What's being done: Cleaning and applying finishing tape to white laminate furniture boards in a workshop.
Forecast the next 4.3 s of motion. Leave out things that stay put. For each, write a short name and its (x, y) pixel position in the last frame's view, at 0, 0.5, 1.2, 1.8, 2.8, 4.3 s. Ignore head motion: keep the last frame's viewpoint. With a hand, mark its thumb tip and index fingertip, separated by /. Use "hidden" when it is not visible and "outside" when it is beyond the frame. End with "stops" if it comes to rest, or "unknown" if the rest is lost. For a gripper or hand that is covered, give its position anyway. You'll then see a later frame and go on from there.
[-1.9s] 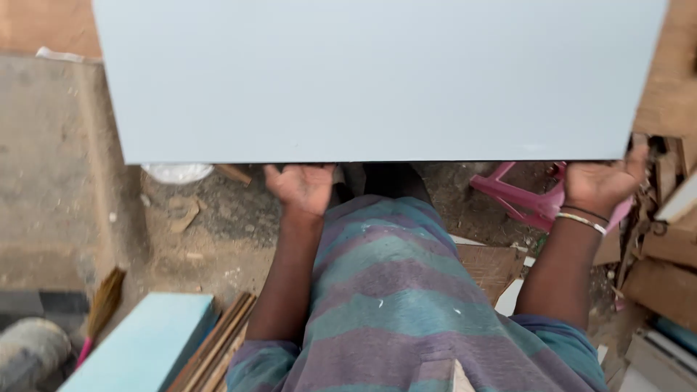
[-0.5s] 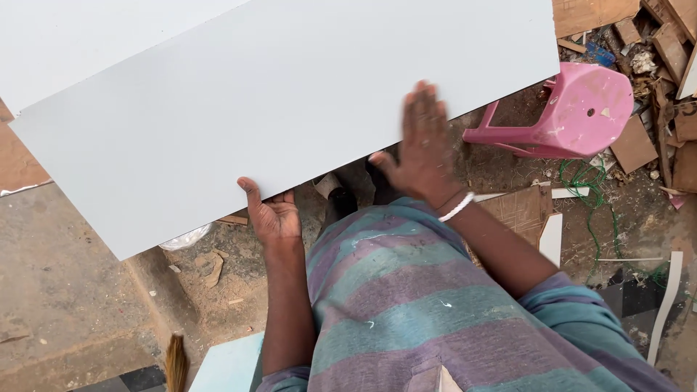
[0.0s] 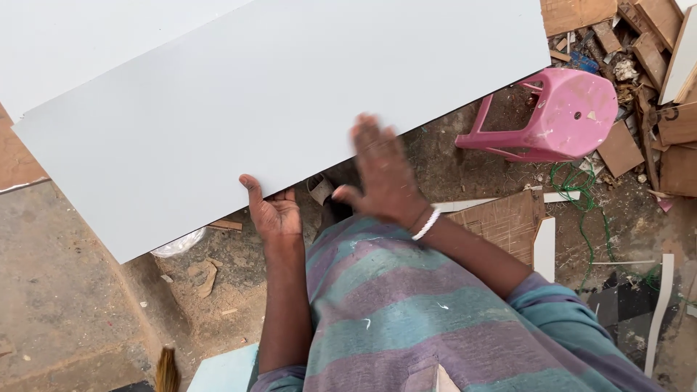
long white laminated board: (296, 109) (297, 95) (274, 118) (159, 77) (66, 171) outside
left hand: (243, 180)/(254, 172) (239, 183)/(250, 173) (284, 180)/(283, 173) (266, 159)/(257, 164) (149, 243)/(150, 237) (127, 289)/(154, 291)
right hand: (362, 175)/(388, 112) (327, 206)/(334, 140) (493, 117)/(488, 120) (366, 151)/(355, 146) (285, 169)/(273, 149) (255, 249)/(255, 232)

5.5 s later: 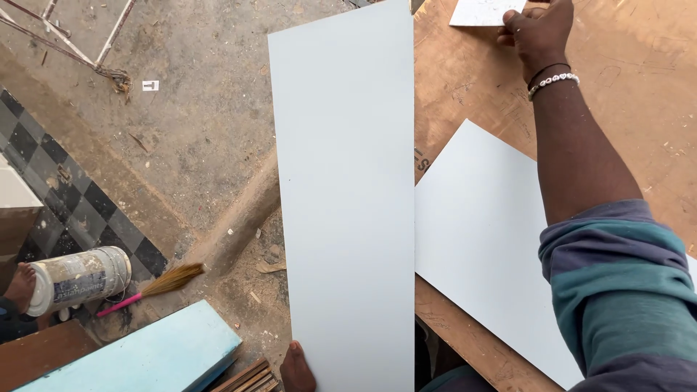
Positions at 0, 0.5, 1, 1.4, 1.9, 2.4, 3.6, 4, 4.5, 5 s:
long white laminated board: (348, 212) (351, 204) (329, 219) (316, 213) (308, 220) (541, 340) stops
small white laminate offcut: (486, 9) hidden hidden hidden hidden hidden outside stops
left hand: (291, 339)/(305, 341) (279, 336)/(294, 342) (233, 300)/(242, 308) (223, 279)/(226, 287) (220, 264)/(221, 271) (164, 354)/(162, 322) (473, 286)/(451, 246) (520, 275)/(488, 236) (613, 251)/(588, 206) (607, 253)/(580, 210)
right hand: (505, 12)/outside (481, 157)/(506, 115) (444, 323)/(449, 278) (455, 313)/(460, 276) (450, 311)/(459, 274) (475, 332)/(510, 288) (633, 273)/(693, 237) outside outside outside

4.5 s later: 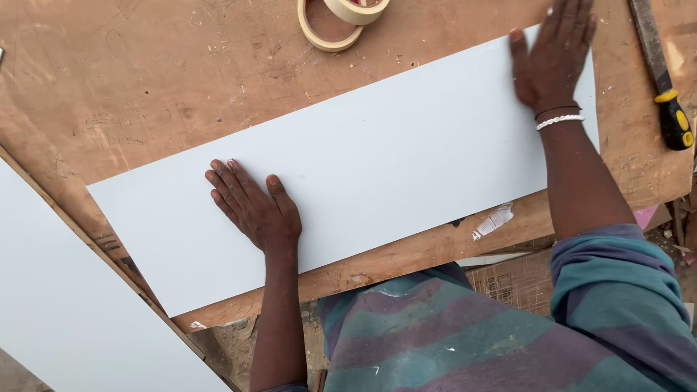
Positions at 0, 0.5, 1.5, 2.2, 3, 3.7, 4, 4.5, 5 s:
left hand: (271, 178)/(229, 165) (261, 190)/(226, 174) (269, 182)/(234, 168) (271, 181)/(234, 168) (513, 120)/(497, 74) (476, 128)/(448, 84) (499, 109)/(448, 66) (302, 128)/(241, 131) (377, 111)/(327, 91)
right hand: (486, 42)/(533, 1) (401, 112)/(425, 57) (281, 163)/(273, 99) (287, 165)/(276, 101) (602, 101)/(648, 56) (621, 111)/(655, 54) (604, 122)/(642, 60) (589, 129)/(629, 66) (582, 122)/(617, 64)

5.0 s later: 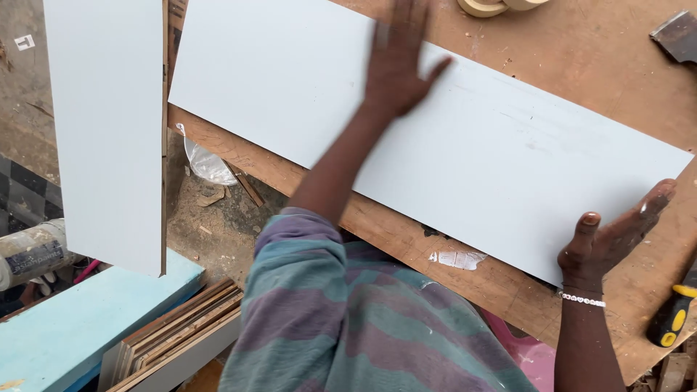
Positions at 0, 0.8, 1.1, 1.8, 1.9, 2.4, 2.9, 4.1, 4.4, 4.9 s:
left hand: (443, 62)/(420, 9) (461, 66)/(457, 49) (455, 64)/(450, 42) (532, 92)/(533, 66) (541, 94)/(540, 76) (543, 89)/(541, 74) (534, 84)/(536, 79) (534, 89)/(534, 86) (556, 192)/(585, 144) (319, 11)/outside
right hand: (590, 212)/(664, 191) (478, 147)/(542, 112) (464, 141)/(524, 110) (494, 173)/(555, 150) (524, 134)/(590, 113) (498, 166)/(560, 139) (510, 136)/(565, 108) (566, 140)/(627, 119) (587, 181)/(636, 166) (349, 75)/(405, 25)

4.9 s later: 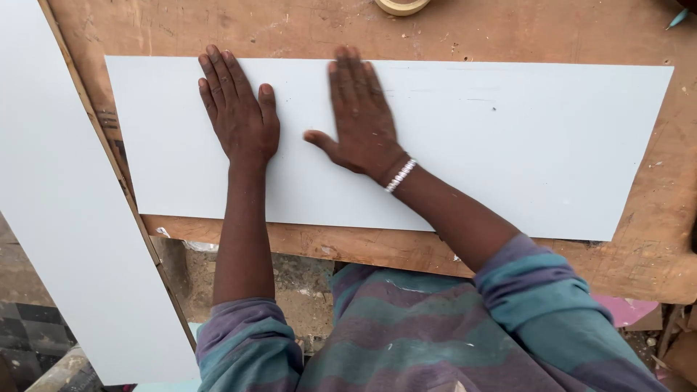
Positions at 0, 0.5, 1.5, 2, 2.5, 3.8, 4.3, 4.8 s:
long white laminated board: (71, 191) (71, 191) (71, 191) (71, 191) (71, 191) (73, 358) (61, 371) (70, 322)
left hand: (259, 79)/(217, 49) (467, 126)/(434, 75) (142, 140)/(93, 127) (683, 236)/(685, 188) (422, 376)/(418, 297) outside (168, 391)/(174, 368) (129, 364)/(146, 342)
right hand: (315, 130)/(350, 59) (564, 143)/(625, 119) (372, 112)/(388, 63) outside/(693, 287) outside/(424, 327) outside (88, 379)/(77, 366) (198, 366)/(205, 340)

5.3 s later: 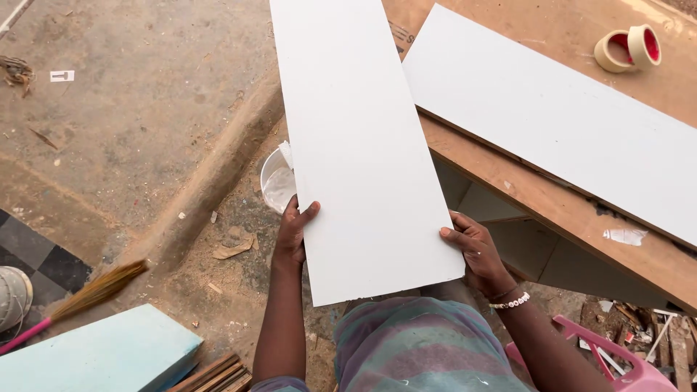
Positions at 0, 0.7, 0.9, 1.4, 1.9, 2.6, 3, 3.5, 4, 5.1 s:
long white laminated board: (354, 120) (538, 197) (602, 200) outside (606, 120) (623, 140) (680, 146) (680, 146) (680, 146) hidden
left hand: (318, 204)/(315, 190) (513, 245)/(459, 218) (596, 221)/(535, 194) (674, 175)/(604, 139) (486, 86)/(465, 96) (488, 142)/(476, 141) (547, 163)/(533, 171) (493, 227)/(483, 234) (366, 338)/(357, 348) (55, 297)/(69, 304)
right hand: (443, 230)/(433, 213) (658, 292)/(609, 253) (621, 347)/(646, 285) outside (689, 250)/(694, 236) outside outside (695, 227)/outside (479, 173)/(478, 157) (133, 140)/(137, 143)

